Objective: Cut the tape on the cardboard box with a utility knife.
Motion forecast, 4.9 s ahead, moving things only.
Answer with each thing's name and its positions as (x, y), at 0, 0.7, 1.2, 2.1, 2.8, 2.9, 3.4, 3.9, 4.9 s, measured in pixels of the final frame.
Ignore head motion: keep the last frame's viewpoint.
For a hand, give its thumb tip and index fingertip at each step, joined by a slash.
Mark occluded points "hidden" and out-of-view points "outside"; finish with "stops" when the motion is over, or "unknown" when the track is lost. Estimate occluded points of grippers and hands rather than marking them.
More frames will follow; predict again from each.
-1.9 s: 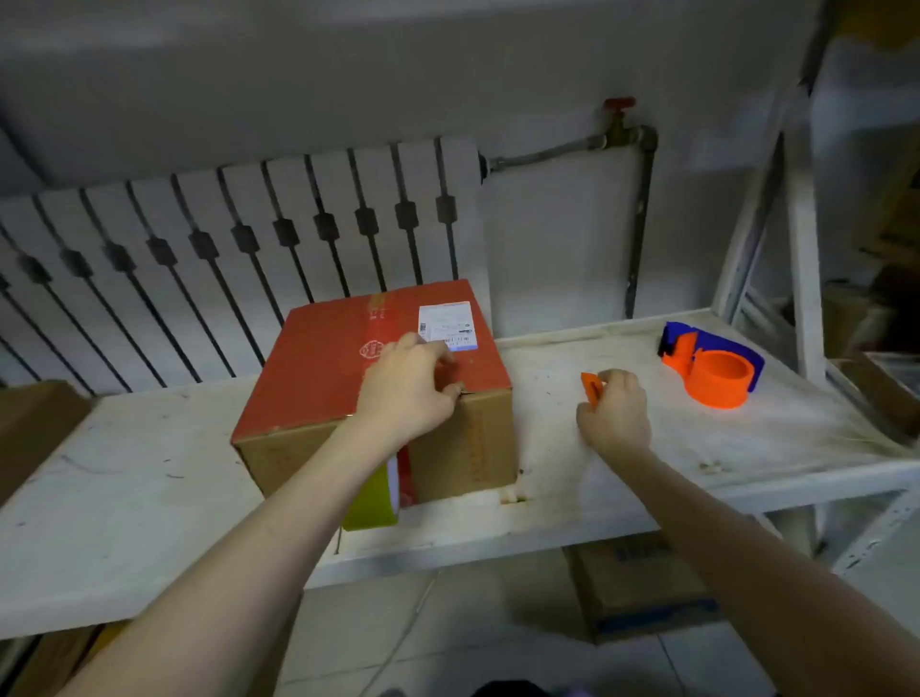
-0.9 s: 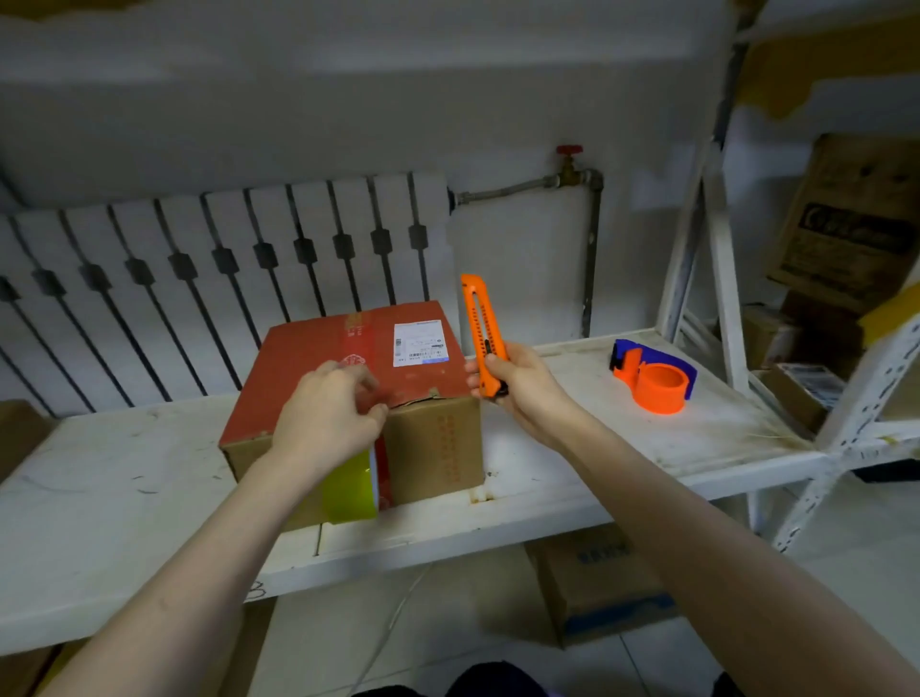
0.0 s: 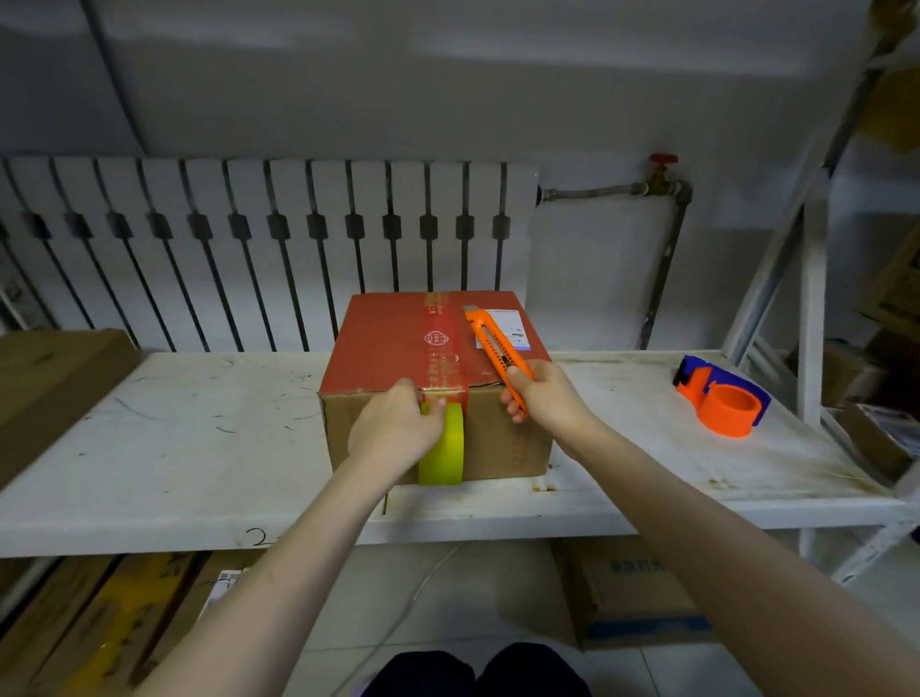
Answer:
orange utility knife: (502, 359) (500, 364) (499, 365) (436, 362) (454, 362) (465, 370) (503, 416) (505, 418) (461, 345)
yellow tape roll: (443, 444) (442, 445) (442, 445) (445, 469) (451, 500) (449, 499) (453, 503) (450, 501) (400, 412)
left hand: (440, 393)/(420, 404) (439, 394)/(420, 410) (454, 386)/(426, 409) (464, 429)/(429, 439) (454, 454)/(444, 456) (456, 452)/(446, 450) (451, 452)/(447, 458) (451, 449)/(446, 455) (417, 357)/(414, 368)
right hand: (510, 364)/(502, 379) (510, 368)/(510, 395) (505, 368)/(512, 397) (449, 370)/(465, 381) (472, 379)/(473, 380) (486, 388)/(488, 387) (526, 426)/(523, 407) (529, 421)/(530, 409) (472, 351)/(463, 323)

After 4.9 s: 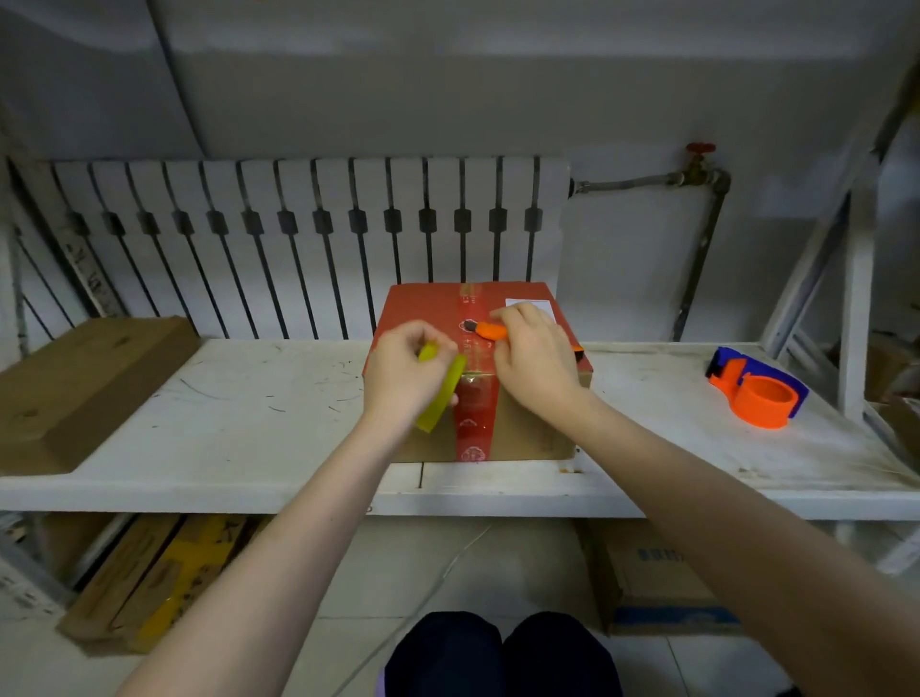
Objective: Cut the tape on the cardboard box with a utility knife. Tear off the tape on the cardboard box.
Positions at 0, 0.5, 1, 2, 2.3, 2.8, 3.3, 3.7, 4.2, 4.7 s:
orange utility knife: (493, 332) (521, 341) stops
yellow tape roll: (438, 388) (438, 330) (414, 326) (406, 327) stops
left hand: (454, 339)/(451, 348) (444, 334)/(447, 320) (420, 352)/(441, 298) (474, 372)/(463, 354) (468, 381)/(463, 360) (488, 379)/(464, 371) (467, 385)/(464, 360) (466, 384)/(463, 358) (464, 400)/(459, 373) (459, 411)/(458, 371)
right hand: (504, 335)/(496, 309) (513, 384)/(506, 385) (494, 396)/(497, 389) (482, 393)/(501, 386) (484, 394)/(502, 391) (491, 400)/(505, 390) (488, 403)/(495, 365) (501, 366)/(504, 356) (480, 401)/(490, 372) (484, 400)/(488, 371)

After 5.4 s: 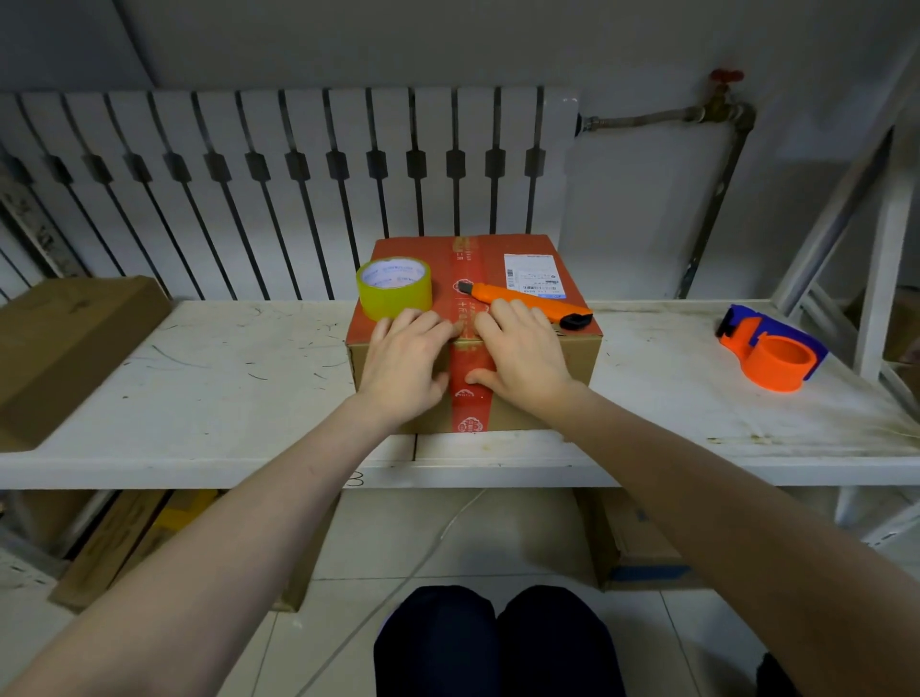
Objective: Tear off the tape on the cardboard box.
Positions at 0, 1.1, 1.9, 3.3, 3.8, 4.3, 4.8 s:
left hand: (447, 374)/(455, 330) (454, 344)/(453, 332) (466, 335)/(459, 330) (464, 342)/(459, 334) (455, 349)/(459, 330) (460, 346)/(459, 325) (461, 365)/(456, 328)
right hand: (471, 379)/(484, 334) (467, 346)/(478, 331) (471, 337)/(479, 332) (472, 348)/(473, 315) (464, 360)/(464, 310) (479, 367)/(481, 312) (483, 356)/(491, 338)

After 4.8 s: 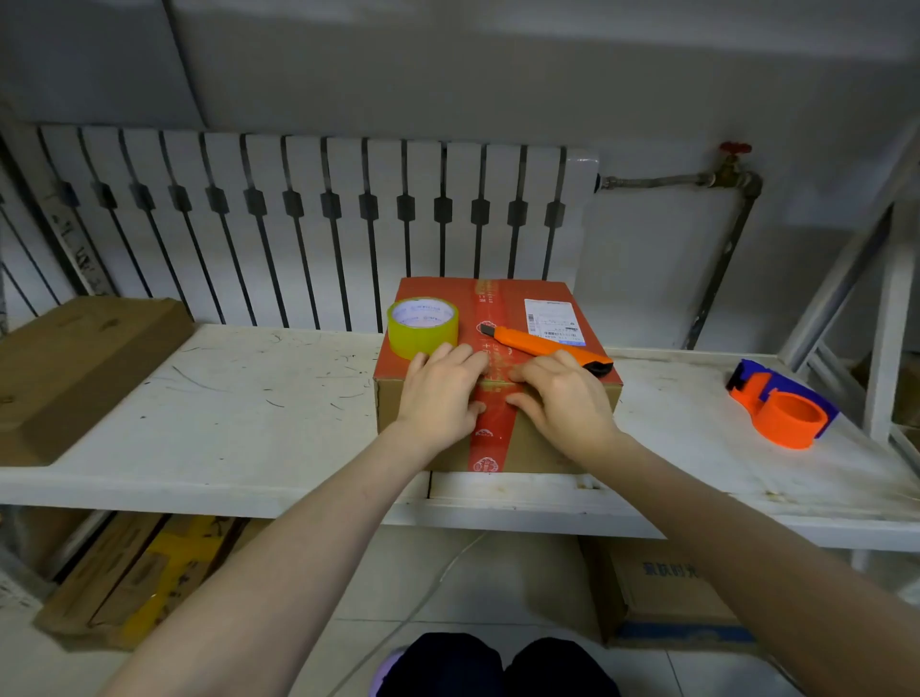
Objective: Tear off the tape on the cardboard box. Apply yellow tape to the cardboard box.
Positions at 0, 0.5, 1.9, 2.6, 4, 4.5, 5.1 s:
yellow tape roll: (423, 326) (423, 326) (538, 320) (558, 346) (535, 364) (541, 364) (529, 361)
left hand: (484, 405)/(481, 370) (476, 398)/(482, 371) (558, 339)/(556, 329) (588, 383)/(593, 365) (570, 411)/(585, 395) (567, 407)/(580, 383) (557, 414)/(567, 383)
right hand: (507, 398)/(515, 380) (510, 385)/(510, 377) (552, 318)/(559, 284) (584, 349)/(578, 315) (578, 371)/(562, 357) (578, 384)/(571, 358) (570, 392)/(576, 349)

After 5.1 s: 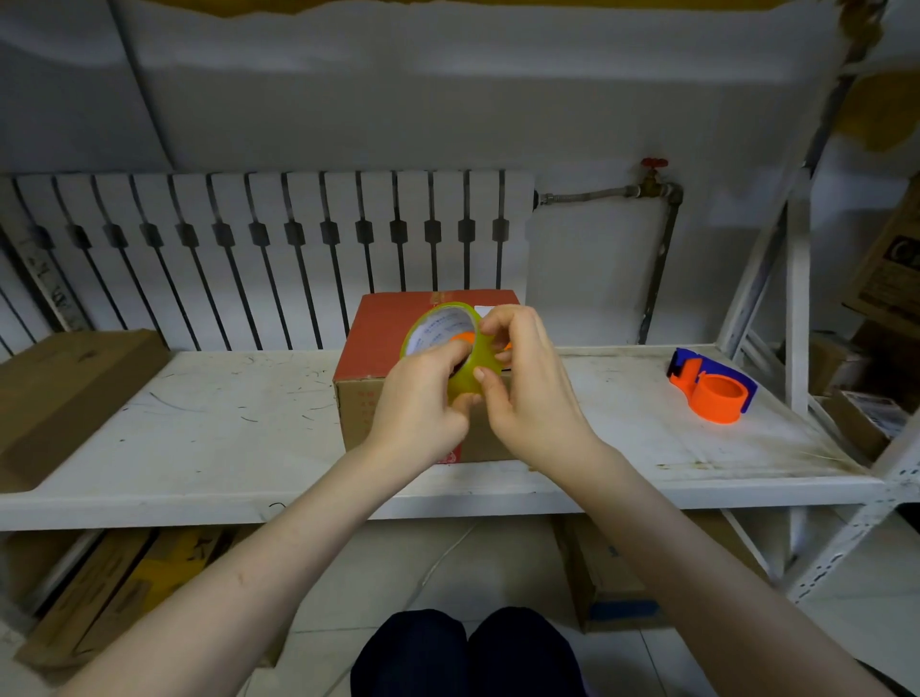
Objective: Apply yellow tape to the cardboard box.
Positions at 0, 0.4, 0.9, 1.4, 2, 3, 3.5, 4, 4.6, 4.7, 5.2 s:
yellow tape roll: (450, 349) (451, 347) (464, 340) (465, 338) (473, 330) (480, 334) (487, 350) (494, 362) (505, 373) (507, 375) (501, 382)
left hand: (476, 391)/(482, 365) (475, 390)/(480, 368) (493, 383)/(501, 358) (492, 372)/(487, 329) (506, 374)/(506, 340) (507, 380)/(501, 363) (487, 368)/(509, 344) (485, 370)/(503, 352) (516, 376)/(517, 357) (520, 380)/(520, 360) (505, 411)/(509, 380)
right hand: (482, 371)/(481, 335) (484, 369)/(481, 334) (483, 356)/(488, 300) (512, 329)/(504, 334) (509, 334)/(502, 333) (505, 346)/(500, 342) (494, 345)/(478, 331) (511, 361)/(503, 309) (541, 340)/(522, 317) (543, 341)/(526, 320) (529, 351)/(520, 327)

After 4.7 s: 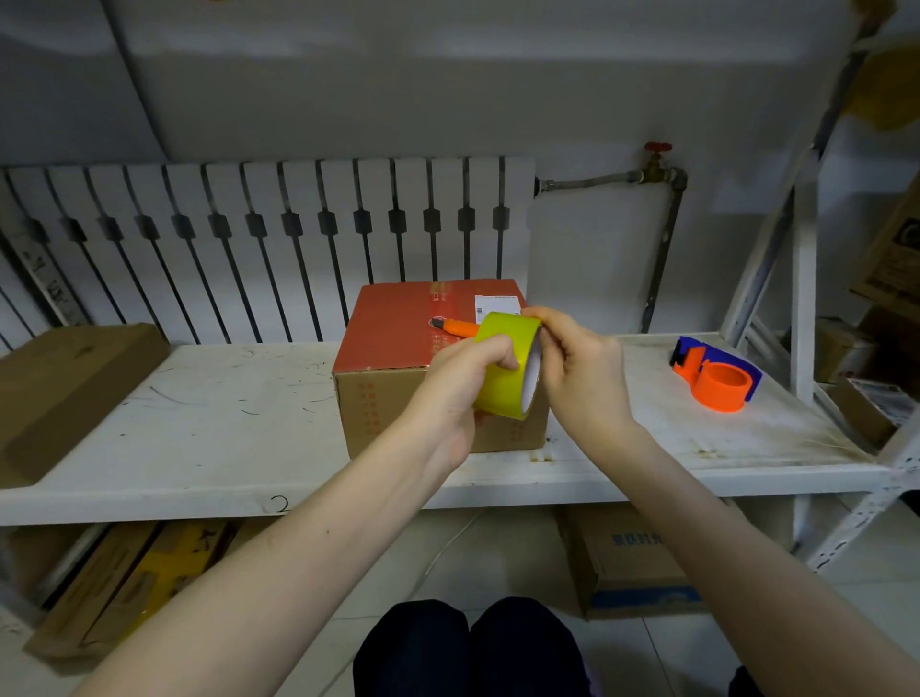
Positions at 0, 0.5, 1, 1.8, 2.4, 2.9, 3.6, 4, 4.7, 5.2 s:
yellow tape roll: (507, 365) (501, 372) (498, 372) (494, 360) (496, 359) (505, 375) (508, 367) (506, 369) (512, 372) (497, 340)
left hand: (520, 370)/(521, 350) (505, 402)/(509, 371) (511, 373)/(511, 359) (507, 386)/(500, 369) (512, 388)/(515, 376) (525, 404)/(508, 393) (523, 399)/(505, 389) (527, 400)/(511, 393) (532, 371)/(532, 354) (527, 366)/(528, 343)
right hand: (544, 330)/(527, 309) (530, 341)/(520, 317) (532, 340)/(518, 318) (534, 352)/(531, 331) (538, 347)/(544, 350) (535, 359)/(538, 346) (557, 338)/(553, 347) (537, 355)/(555, 350) (529, 346)/(557, 315) (536, 331)/(559, 320)

